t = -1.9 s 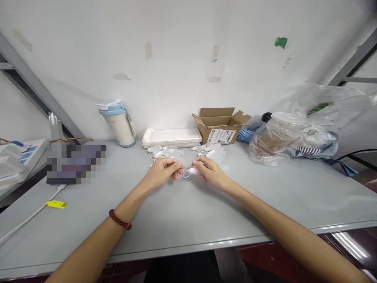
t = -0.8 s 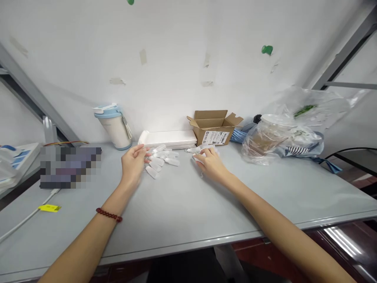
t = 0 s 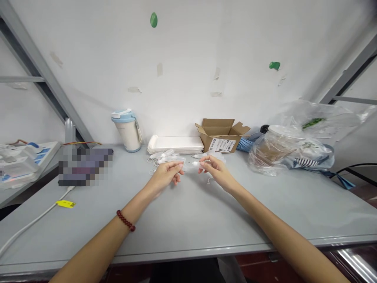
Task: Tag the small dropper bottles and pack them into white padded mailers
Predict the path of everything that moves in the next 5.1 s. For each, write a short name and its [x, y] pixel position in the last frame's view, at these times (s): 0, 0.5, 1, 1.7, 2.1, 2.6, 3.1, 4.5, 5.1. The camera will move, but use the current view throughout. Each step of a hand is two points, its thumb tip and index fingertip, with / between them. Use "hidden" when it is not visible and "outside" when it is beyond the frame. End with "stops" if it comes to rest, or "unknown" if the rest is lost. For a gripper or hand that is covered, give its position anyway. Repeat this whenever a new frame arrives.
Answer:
small translucent dropper bottle with white cap: [198, 164] [195, 167] [194, 168] [195, 169] [195, 172] [193, 172] [193, 171] hidden hidden
left hand: [185, 165]/[185, 165] [186, 167]/[186, 169] [188, 169]/[188, 170] [187, 170]/[188, 172] [187, 175]/[190, 177] [186, 175]/[187, 180] [187, 171]/[186, 177] [152, 152]/[149, 145] [173, 163]/[174, 160]
right hand: [201, 162]/[200, 164] [198, 165]/[197, 166] [199, 165]/[196, 168] [199, 165]/[198, 169] [197, 167]/[196, 172] [196, 171]/[193, 172] [197, 167]/[194, 170] [215, 176]/[209, 172] [211, 181]/[210, 184]

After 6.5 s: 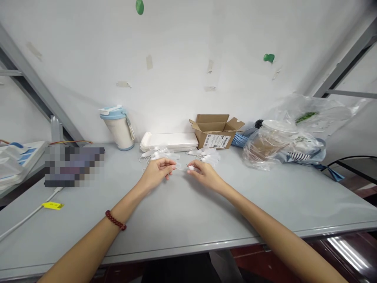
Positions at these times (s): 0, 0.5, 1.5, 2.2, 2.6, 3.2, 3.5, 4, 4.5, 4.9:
small translucent dropper bottle with white cap: [192, 167] [185, 171] [185, 171] [185, 171] [185, 173] [185, 171] [186, 174] stops
left hand: [178, 166]/[176, 165] [180, 168]/[179, 166] [179, 167]/[179, 166] [179, 167]/[179, 166] [181, 169]/[180, 168] [180, 168]/[180, 171] [182, 171]/[180, 177] [182, 172]/[181, 178] [181, 172]/[182, 173] [182, 173]/[180, 178]
right hand: [187, 171]/[186, 168] [182, 175]/[179, 171] [183, 173]/[178, 171] [184, 173]/[178, 171] [184, 175]/[179, 173] [184, 174]/[181, 170] [183, 177]/[181, 171] [184, 178]/[182, 171] [180, 177]/[181, 169] [179, 178]/[179, 169]

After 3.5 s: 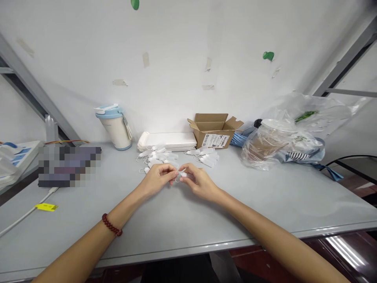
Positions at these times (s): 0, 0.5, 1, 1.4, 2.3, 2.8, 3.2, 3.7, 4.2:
small translucent dropper bottle with white cap: hidden hidden hidden hidden hidden [191, 154] [199, 156] [187, 166] [193, 166]
left hand: [180, 172]/[178, 178] [180, 173]/[179, 179] [179, 173]/[180, 174] [180, 174]/[178, 179] [173, 170]/[178, 171] [177, 177]/[183, 175] [176, 175]/[181, 168] [180, 169]/[180, 171] [180, 174]/[178, 181]
right hand: [182, 178]/[179, 172] [182, 179]/[180, 171] [178, 178]/[179, 169] [177, 178]/[177, 170] [188, 165]/[189, 157] [191, 160]/[185, 159] [199, 155]/[193, 149] [190, 157]/[187, 153] [194, 150]/[194, 157]

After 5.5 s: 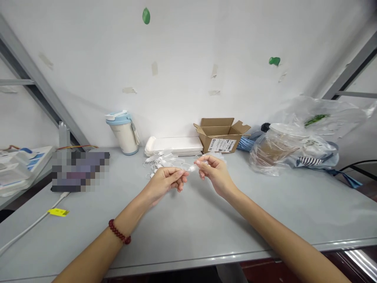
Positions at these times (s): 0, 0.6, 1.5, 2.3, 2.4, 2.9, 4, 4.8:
small translucent dropper bottle with white cap: [194, 167] [192, 172] [189, 170] [160, 160] hidden hidden hidden hidden
small translucent dropper bottle with white cap: hidden hidden hidden [212, 155] [212, 155] [212, 150] [191, 162] [191, 164]
left hand: [186, 171]/[189, 178] [189, 173]/[189, 179] [183, 168]/[180, 176] [156, 156]/[153, 151] [158, 157]/[156, 149] [178, 170]/[180, 163] [180, 165]/[183, 170] [180, 165]/[183, 169]
right hand: [196, 162]/[198, 164] [193, 166]/[196, 169] [191, 170]/[191, 168] [216, 159]/[212, 152] [217, 159]/[212, 153] [216, 151]/[213, 148] [199, 160]/[196, 162] [199, 161]/[197, 162]

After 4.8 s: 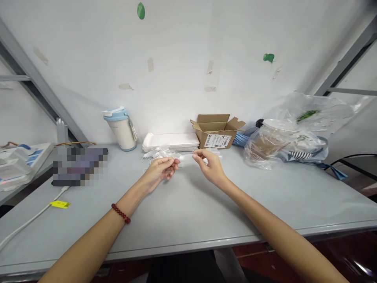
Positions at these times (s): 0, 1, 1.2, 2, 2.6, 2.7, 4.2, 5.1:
small translucent dropper bottle with white cap: [187, 158] [186, 160] [186, 163] [186, 158] [184, 161] [184, 163] [160, 149] [154, 152]
left hand: [176, 159]/[180, 164] [177, 161]/[179, 167] [179, 164]/[179, 170] [173, 159]/[177, 167] [175, 161]/[169, 169] [176, 162]/[170, 170] [152, 150]/[152, 149] [146, 148]/[147, 147]
right hand: [194, 155]/[192, 156] [193, 160]/[191, 162] [193, 161]/[190, 164] [195, 159]/[191, 161] [192, 161]/[189, 161] [193, 160]/[189, 160] [205, 154]/[202, 151] [206, 154]/[202, 151]

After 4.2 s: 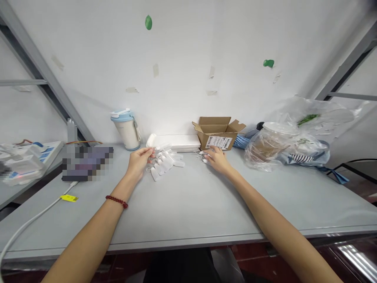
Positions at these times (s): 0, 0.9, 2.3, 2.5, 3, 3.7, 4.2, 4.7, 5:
small translucent dropper bottle with white cap: hidden hidden [206, 153] [203, 149] [190, 157] [187, 158] [188, 159] stops
left hand: [155, 149]/[155, 149] [150, 147]/[150, 147] [156, 151]/[159, 150] [161, 152]/[163, 151] [177, 160]/[177, 160] [178, 160]/[177, 162] [178, 160]/[176, 162] [179, 162]/[177, 165] [179, 164]/[178, 166]
right hand: [206, 155]/[203, 152] [207, 155]/[203, 152] [211, 153]/[205, 150] [207, 150]/[203, 148] [197, 153]/[196, 155] [195, 155]/[194, 157] [195, 155]/[195, 157] [194, 157]/[193, 159] [192, 158]/[193, 161]

